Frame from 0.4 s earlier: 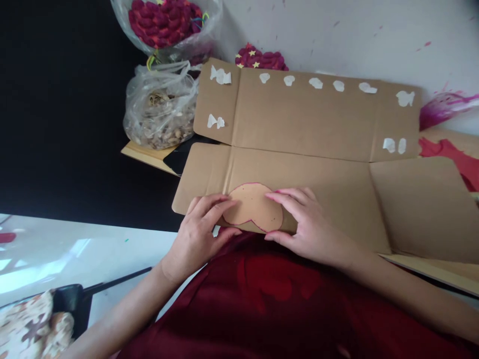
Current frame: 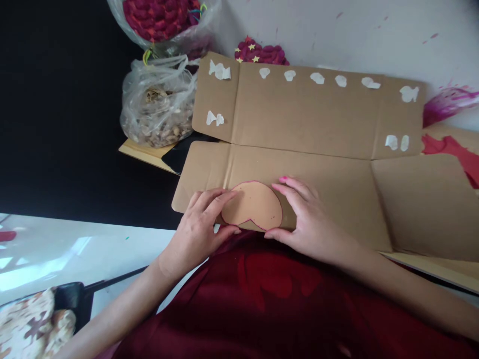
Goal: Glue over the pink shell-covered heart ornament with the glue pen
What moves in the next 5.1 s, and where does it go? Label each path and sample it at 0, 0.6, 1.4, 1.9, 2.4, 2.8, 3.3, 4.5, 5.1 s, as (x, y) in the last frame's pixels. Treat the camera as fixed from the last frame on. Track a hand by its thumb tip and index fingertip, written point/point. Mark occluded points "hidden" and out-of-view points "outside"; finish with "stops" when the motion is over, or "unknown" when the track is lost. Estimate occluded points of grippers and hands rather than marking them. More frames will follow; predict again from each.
heart-shaped cardboard cutout with red outline: (251, 204) (252, 206) (253, 207) (251, 204) (252, 204) (252, 207) (248, 209) (254, 166) (254, 166)
left hand: (237, 224)/(237, 193) (246, 224)/(245, 187) (242, 193)/(254, 183) (233, 193)/(254, 182) (238, 193)/(253, 181) (239, 192)/(253, 181) (236, 192)/(254, 182) (231, 201)/(252, 183) (234, 198)/(252, 182)
right hand: (267, 232)/(272, 189) (266, 232)/(271, 192) (265, 232)/(263, 196) (268, 237)/(256, 213) (255, 222)/(270, 194) (256, 218)/(266, 184) (268, 227)/(252, 212) (279, 172)/(254, 174) (281, 172)/(254, 169)

